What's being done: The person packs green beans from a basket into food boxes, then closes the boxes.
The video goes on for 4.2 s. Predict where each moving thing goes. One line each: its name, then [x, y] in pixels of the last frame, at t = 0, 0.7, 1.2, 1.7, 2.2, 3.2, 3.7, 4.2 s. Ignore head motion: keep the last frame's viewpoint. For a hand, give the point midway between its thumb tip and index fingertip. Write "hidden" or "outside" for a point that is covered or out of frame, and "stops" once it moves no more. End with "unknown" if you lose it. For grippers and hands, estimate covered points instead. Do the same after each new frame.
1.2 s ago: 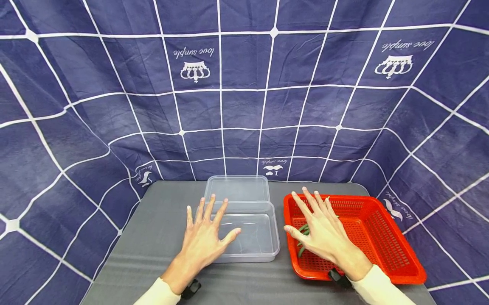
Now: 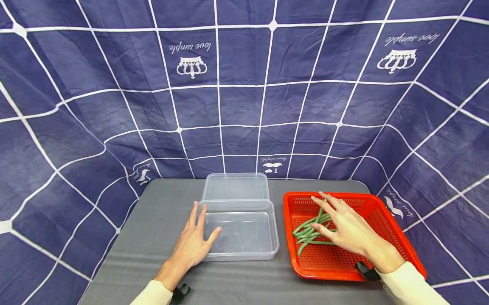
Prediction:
green bean: [309, 223] [309, 223] [305, 225] [310, 222] [315, 220] [264, 201] [243, 200] [232, 204]
right hand: [312, 214] [317, 223] [323, 229] [328, 233] [322, 224] [266, 206] [245, 205] [233, 208]

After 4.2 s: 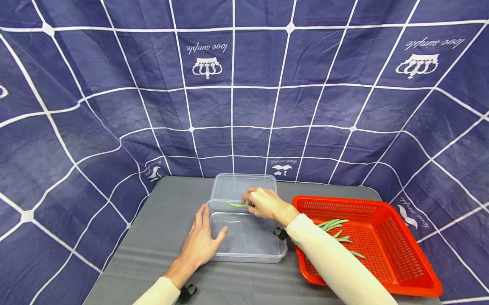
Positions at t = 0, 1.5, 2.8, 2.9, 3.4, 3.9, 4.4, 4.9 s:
green bean: [241, 205] [248, 218] stops
green bean: hidden hidden [313, 231] [313, 231] [314, 230] [317, 231] [316, 224] [318, 218]
right hand: [242, 209] [259, 206] [309, 219] [311, 221] [313, 234] [319, 239] [321, 231] [320, 222]

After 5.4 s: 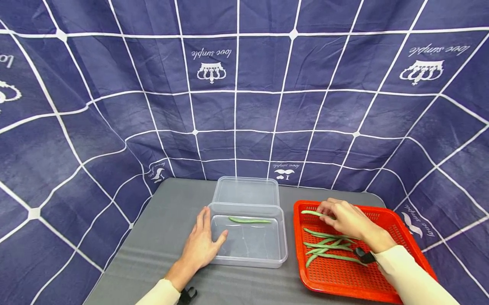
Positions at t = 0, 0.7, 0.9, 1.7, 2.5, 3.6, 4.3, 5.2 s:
green bean: [316, 213] [289, 207] [281, 207] [253, 212] [242, 219] [248, 231] stops
right hand: [319, 219] [292, 213] [282, 213] [252, 216] [241, 222] [242, 222] [261, 218] [297, 219]

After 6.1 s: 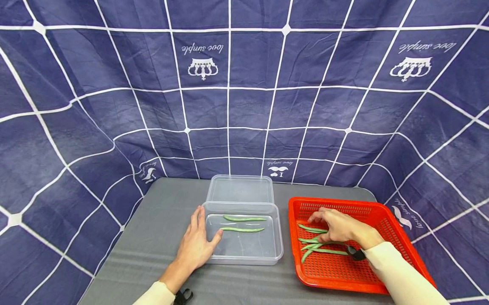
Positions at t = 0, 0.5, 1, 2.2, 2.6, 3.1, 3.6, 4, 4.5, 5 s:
green bean: [313, 241] [312, 237] [312, 234] [313, 226] [314, 217] [304, 210] [282, 206] [267, 207] [250, 210] [241, 211]
right hand: [313, 237] [316, 239] [321, 241] [323, 232] [323, 224] [311, 216] [288, 210] [271, 212] [253, 212] [242, 214]

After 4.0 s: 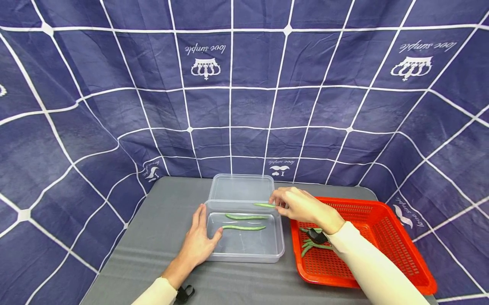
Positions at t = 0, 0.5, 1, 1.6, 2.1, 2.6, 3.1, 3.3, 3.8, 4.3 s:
green bean: [269, 205] [252, 207] [243, 209] [240, 211] [245, 223] stops
right hand: [272, 210] [254, 210] [244, 212] [241, 213] [241, 212] [248, 211] [262, 211] [269, 212] [287, 218] [307, 229]

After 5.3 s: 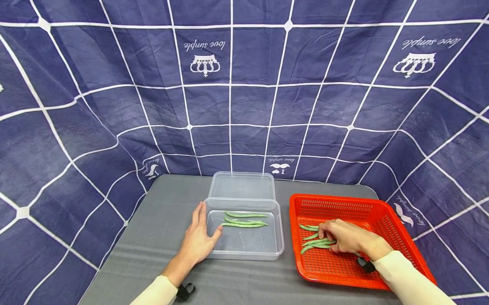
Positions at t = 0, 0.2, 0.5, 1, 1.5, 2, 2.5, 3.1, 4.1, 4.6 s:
green bean: [322, 242] [322, 242] [320, 241] [319, 238] [318, 227] [308, 217] [291, 211] [269, 207] [240, 205] [237, 204]
right hand: [327, 249] [327, 248] [328, 247] [328, 244] [326, 233] [312, 222] [295, 216] [270, 210] [240, 209] [238, 208]

